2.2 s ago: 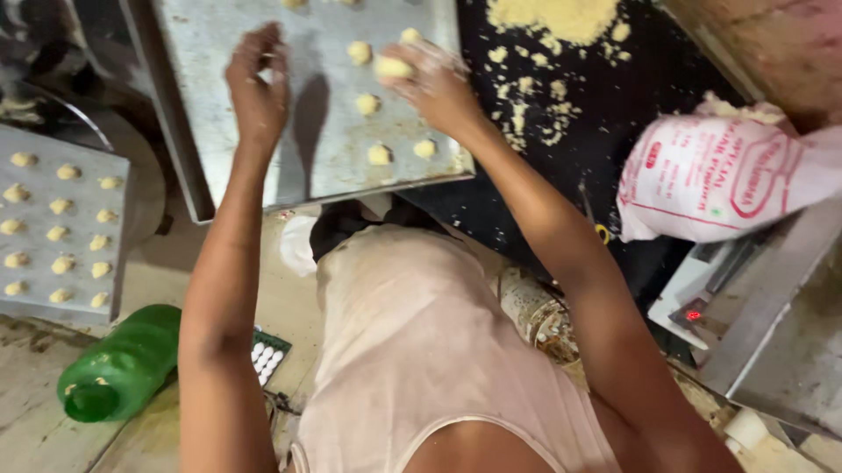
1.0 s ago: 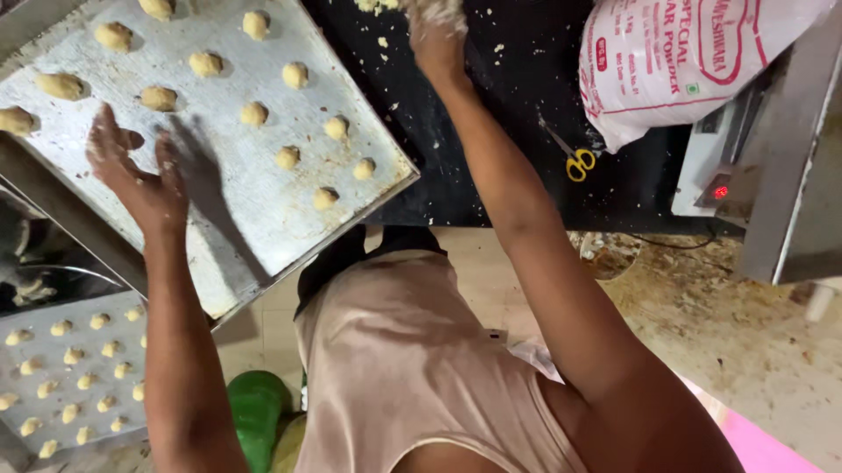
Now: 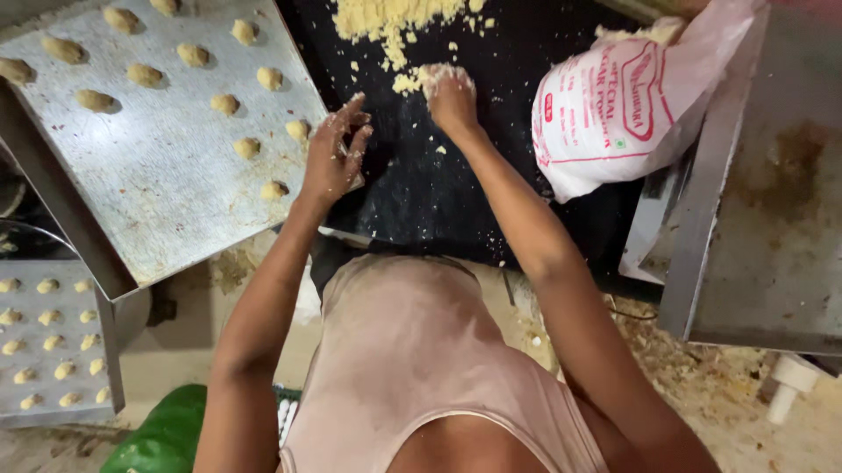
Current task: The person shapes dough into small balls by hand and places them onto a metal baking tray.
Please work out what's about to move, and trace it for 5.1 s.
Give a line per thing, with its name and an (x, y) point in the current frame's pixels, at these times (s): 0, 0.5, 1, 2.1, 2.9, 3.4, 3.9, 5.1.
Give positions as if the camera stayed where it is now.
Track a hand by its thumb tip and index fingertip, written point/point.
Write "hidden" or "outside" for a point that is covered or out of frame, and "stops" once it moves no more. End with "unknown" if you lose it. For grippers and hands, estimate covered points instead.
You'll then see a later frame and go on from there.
yellow dough ball: (424, 79) (409, 96) (411, 107) (420, 102) (416, 117) (435, 117) (416, 127) (415, 128)
left hand: (365, 130)/(360, 95) (384, 114)/(379, 84) (400, 110)/(408, 83) (376, 116)/(381, 101) (379, 136)/(384, 121) (401, 121)/(428, 67) (378, 99)/(391, 81) (359, 122)/(362, 106)
right hand: (430, 83)/(427, 70) (421, 115)/(404, 103) (418, 112)/(406, 94) (424, 113)/(405, 93) (431, 117)/(421, 103) (423, 122)/(421, 118) (423, 134)/(404, 118) (417, 141)/(396, 129)

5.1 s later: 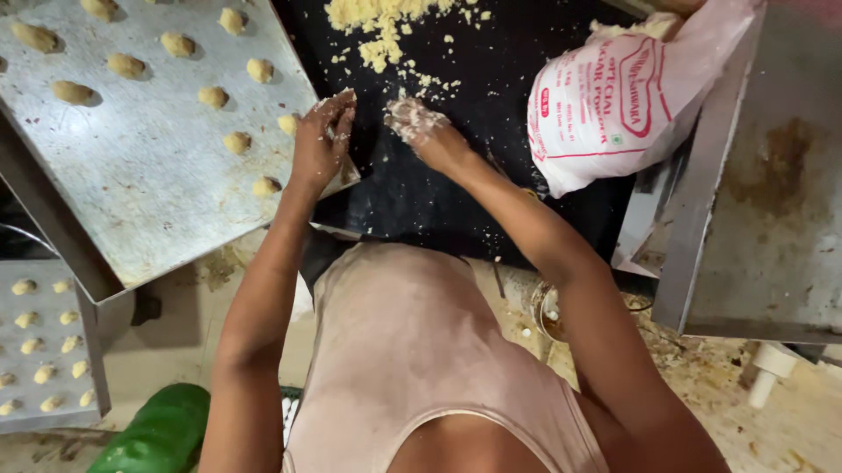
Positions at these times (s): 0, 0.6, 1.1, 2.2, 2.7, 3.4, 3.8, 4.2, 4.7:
yellow dough ball: (405, 118) (385, 128) (388, 124) (390, 120) (393, 122) (401, 127) (402, 132) (397, 132) (319, 114)
left hand: (349, 112)/(351, 96) (354, 114)/(351, 94) (353, 115)/(355, 105) (351, 102)/(350, 84) (360, 120)/(370, 81) (360, 82)/(375, 59) (338, 83)/(337, 54) (265, 113)/(257, 82) (68, 160)/(53, 142)
right hand: (408, 132)/(386, 119) (381, 142)/(382, 109) (399, 134)/(370, 113) (386, 131)/(376, 113) (388, 129)/(384, 126) (400, 132)/(388, 120) (406, 141)/(383, 126) (393, 141)/(380, 131) (322, 122)/(326, 108)

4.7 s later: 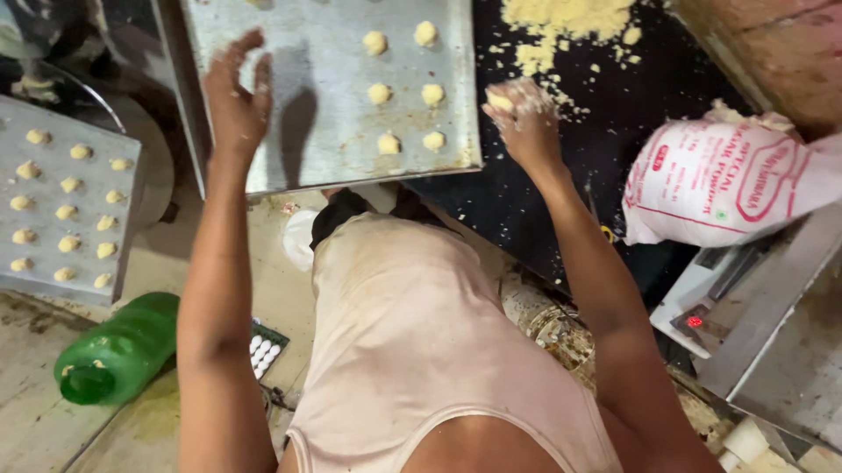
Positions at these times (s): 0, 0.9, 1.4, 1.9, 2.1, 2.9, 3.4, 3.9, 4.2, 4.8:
yellow dough ball: (500, 100) (225, 9) (244, 13) stops
left hand: (263, 58)/(260, 37) (241, 45)/(241, 2) (268, 22)/outside (416, 100)/(425, 65) (445, 119)/(455, 84) (544, 108)/(575, 83) (518, 85)/(539, 52) (518, 107)/(527, 66) (525, 108)/(537, 60) (522, 106)/(534, 58)
right hand: (488, 107)/(494, 95) (408, 30)/(409, 30) (533, 86)/(579, 69) (555, 52)/(546, 50) (556, 80)/(563, 54) (555, 127)/(560, 110) (557, 132)/(544, 107) (566, 115)/(563, 82) (537, 118)/(531, 93) (553, 122)/(534, 104)

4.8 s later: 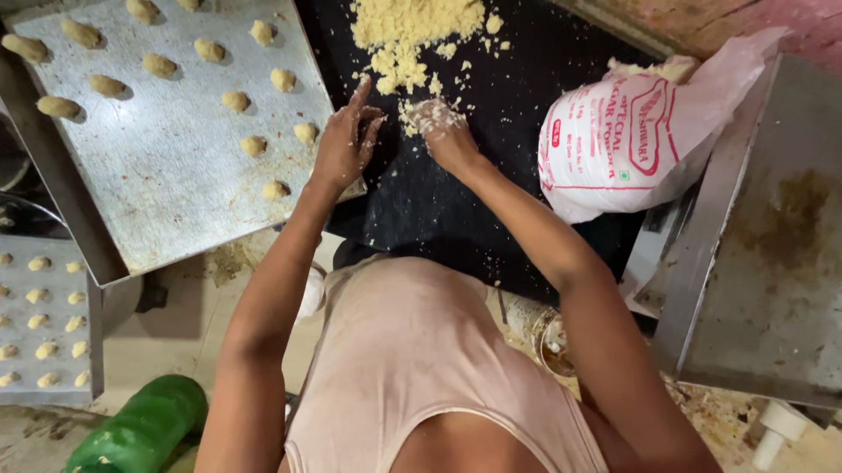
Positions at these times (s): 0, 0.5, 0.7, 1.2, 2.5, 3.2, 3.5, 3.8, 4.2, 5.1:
yellow dough ball: (421, 117) (413, 122) (414, 115) (434, 131) (427, 125) (426, 118) (426, 117) (424, 116) (421, 110) (413, 114)
left hand: (377, 121)/(365, 74) (376, 126)/(365, 81) (391, 129)/(383, 75) (390, 112)/(418, 65) (392, 136)/(393, 114) (394, 136)/(393, 115) (394, 138)/(395, 114) (393, 140)/(394, 107) (392, 140)/(388, 103) (393, 140)/(385, 101)
right hand: (434, 125)/(411, 114) (422, 128)/(405, 116) (420, 125)/(406, 117) (435, 142)/(424, 118) (433, 133)/(417, 111) (427, 128)/(409, 115) (427, 122)/(415, 109) (433, 128)/(407, 112) (419, 129)/(413, 106) (424, 120)/(404, 108)

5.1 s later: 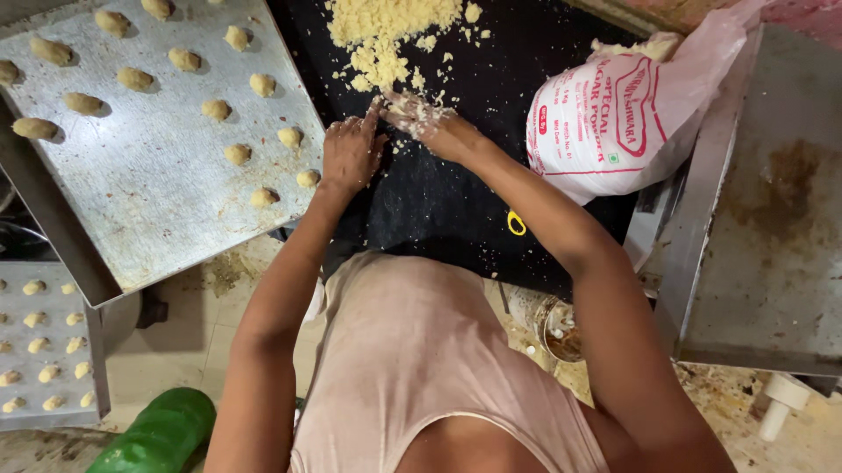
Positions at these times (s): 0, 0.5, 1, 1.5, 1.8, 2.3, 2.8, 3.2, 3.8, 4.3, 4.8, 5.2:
yellow dough ball: (401, 112) (406, 112) (395, 114) (406, 117) (394, 119) (398, 122) (399, 132) (416, 138) (420, 149) (425, 141) (316, 126) (165, 128)
left hand: (383, 138)/(372, 100) (381, 139)/(371, 99) (381, 139)/(369, 98) (379, 137)/(362, 91) (373, 131)/(360, 86) (372, 118)/(362, 56) (360, 115)/(330, 56) (299, 141)/(257, 92) (225, 164)/(178, 117) (198, 174)/(148, 126) (122, 174)/(92, 142) (135, 159)/(107, 129)
right hand: (412, 116)/(392, 106) (401, 119)/(388, 105) (404, 122)/(388, 101) (394, 135)/(390, 111) (394, 137)/(386, 106) (388, 126)/(384, 118) (385, 147)/(390, 113) (407, 153)/(393, 131) (410, 151)/(405, 132) (414, 155)/(411, 137) (311, 138)/(310, 128) (168, 140)/(154, 104)

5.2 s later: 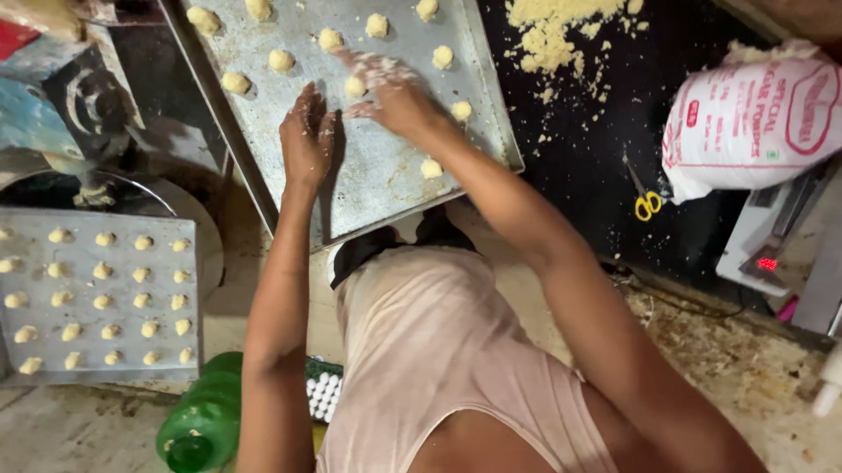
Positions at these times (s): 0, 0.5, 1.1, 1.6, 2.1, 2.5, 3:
yellow dough ball: (355, 87) (350, 91) (328, 91) stops
crumbly yellow dough lump: hidden hidden hidden (522, 96) (529, 99) (527, 89) (555, 102)
left hand: (331, 116)/(312, 83) (351, 104)/(352, 80) (301, 50)/(292, 21) (334, 31)/(340, 17) (495, 112)/(499, 87) (521, 113)/(526, 89) (517, 119)/(524, 91)
right hand: (360, 99)/(353, 60) (513, 114)/(558, 81) (522, 73)/(515, 49) (543, 86)/(542, 59) (544, 94)/(533, 82) (536, 96)/(526, 85) (573, 116)/(546, 93)

